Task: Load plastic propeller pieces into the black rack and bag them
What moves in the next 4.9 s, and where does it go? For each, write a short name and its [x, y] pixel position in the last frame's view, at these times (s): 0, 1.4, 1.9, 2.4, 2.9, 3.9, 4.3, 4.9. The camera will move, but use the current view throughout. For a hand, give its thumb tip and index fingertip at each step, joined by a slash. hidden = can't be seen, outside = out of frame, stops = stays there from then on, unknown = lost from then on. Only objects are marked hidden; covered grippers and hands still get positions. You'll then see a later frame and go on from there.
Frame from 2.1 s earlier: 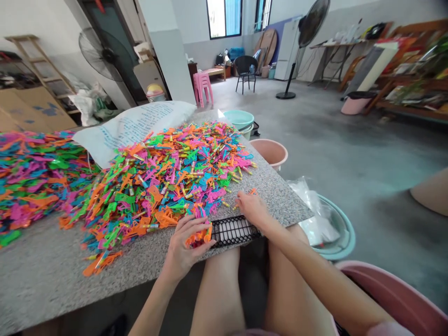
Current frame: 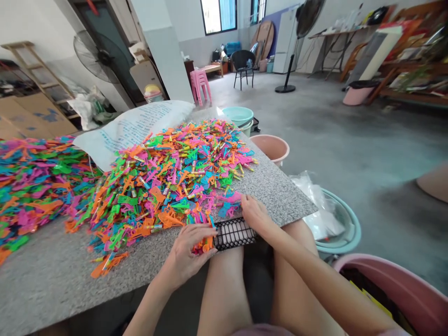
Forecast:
pink and blue propeller pieces: [230, 199] [236, 216] [217, 231] hidden hidden hidden hidden hidden
pink and blue propeller pieces: hidden [241, 185] [241, 185] [242, 183] [242, 194] [212, 215] hidden hidden
green propeller pieces: hidden hidden hidden hidden hidden [226, 183] [224, 183] [242, 209]
left hand: [214, 246]/[218, 235] [216, 243]/[220, 234] [213, 242]/[222, 219] [220, 238]/[220, 228] [218, 241]/[219, 228] [216, 241]/[218, 230] [217, 242]/[219, 229] [218, 241]/[221, 226]
right hand: [245, 206]/[238, 204] [232, 229]/[234, 227] [222, 243]/[218, 234] [249, 193]/[247, 185] [231, 210]/[233, 210] [212, 217]/[209, 216] [225, 192]/[233, 184] [238, 221]/[241, 219]

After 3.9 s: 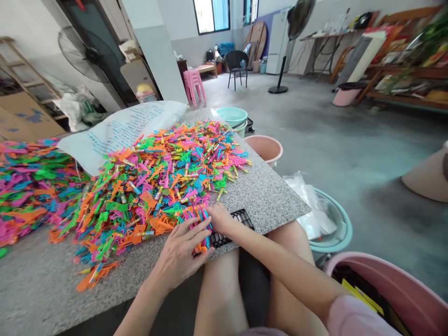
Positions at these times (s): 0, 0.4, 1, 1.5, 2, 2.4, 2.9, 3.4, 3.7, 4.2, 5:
green propeller pieces: [221, 185] [219, 185] [237, 212] [225, 229] [211, 237] stops
orange and blue propeller pieces: hidden hidden hidden hidden hidden [202, 182] [240, 193] [229, 221] [213, 218] [210, 211] hidden
left hand: [210, 246]/[213, 235] [212, 247]/[214, 234] [212, 246]/[215, 230] [212, 246]/[215, 231] [214, 240]/[215, 227] [214, 243]/[214, 229] [213, 242]/[214, 229] [211, 247]/[212, 235] [211, 245]/[212, 234] [211, 244]/[216, 224] [209, 242]/[212, 228]
right hand: [207, 221]/[203, 220] [220, 194]/[228, 186] [234, 224]/[236, 222] [221, 242]/[220, 242] [217, 231]/[216, 224] [208, 185]/[202, 178] [250, 190]/[242, 185] [224, 221]/[223, 217] [210, 223]/[208, 222] stops

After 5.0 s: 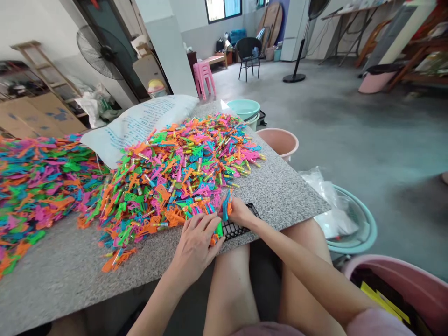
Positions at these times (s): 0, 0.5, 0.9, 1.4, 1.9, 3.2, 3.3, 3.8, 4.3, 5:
orange propeller pieces: hidden hidden hidden [218, 173] [244, 186] [218, 231] hidden hidden hidden hidden
green and blue propeller pieces: hidden hidden hidden hidden hidden [242, 187] [244, 187] [235, 193] [221, 212] [217, 210]

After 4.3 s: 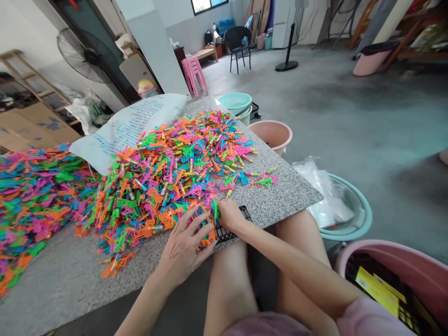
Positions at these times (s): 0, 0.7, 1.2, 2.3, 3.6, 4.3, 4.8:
pink and green propeller pieces: hidden hidden [223, 191] [237, 209] [223, 224] hidden hidden
left hand: [212, 238]/[215, 228] [213, 239]/[216, 226] [212, 237]/[215, 228] [214, 237]/[216, 228] [214, 237]/[216, 214] [216, 236]/[218, 218] [185, 273]/[160, 252]
right hand: [216, 215]/[213, 213] [214, 214]/[211, 214] [219, 205]/[220, 196] [224, 230]/[231, 225] [221, 241]/[224, 238] [264, 223]/[264, 207] [346, 250]/[354, 230]

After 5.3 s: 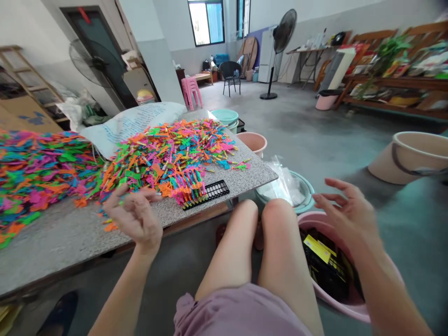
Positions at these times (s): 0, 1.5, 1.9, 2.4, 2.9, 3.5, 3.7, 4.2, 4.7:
red and white carton: hidden [186, 251] [169, 262] [164, 267] [167, 260] [160, 263] [156, 266] [160, 263] [150, 263]
left hand: [144, 199]/[136, 190] [191, 255]/[188, 255] [167, 286]/[159, 271] [177, 274]/[172, 255] [179, 261]/[175, 247] [172, 262]/[170, 248] [168, 263]/[169, 248] [168, 268]/[163, 252] [165, 261]/[171, 242]

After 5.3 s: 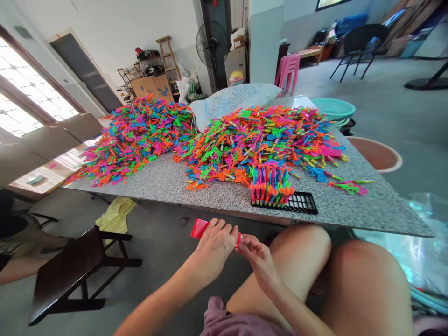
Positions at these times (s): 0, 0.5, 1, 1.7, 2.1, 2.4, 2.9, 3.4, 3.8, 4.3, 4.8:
red and white carton: [210, 232] [219, 194] [215, 190] stops
white and red ointment tube: [239, 243] [248, 223] [240, 249] [237, 244] [249, 243] [264, 248] [273, 256] [276, 255] [278, 251] [276, 258] [306, 248]
small white tube cap: hidden [229, 217] [227, 228] [226, 230] [238, 230] [235, 223] [251, 231] [259, 248] [255, 240] [258, 248] [232, 209]
left hand: [233, 241]/[240, 236] [227, 197]/[225, 185] [228, 225]/[232, 220] [231, 227]/[227, 222] [242, 233]/[244, 225] [238, 221]/[237, 228] [256, 235]/[260, 222] [263, 253]/[266, 248] [260, 245]/[261, 239] [258, 251]/[271, 248] [238, 214]/[235, 211]
right hand: [238, 244]/[237, 246] [268, 227]/[267, 230] [240, 253]/[235, 260] [239, 259]/[242, 255] [256, 249]/[256, 257] [273, 255]/[266, 256] [281, 260]/[272, 261] [285, 259]/[274, 257] [289, 256]/[278, 250] [293, 267]/[278, 256] [324, 263]/[308, 252]

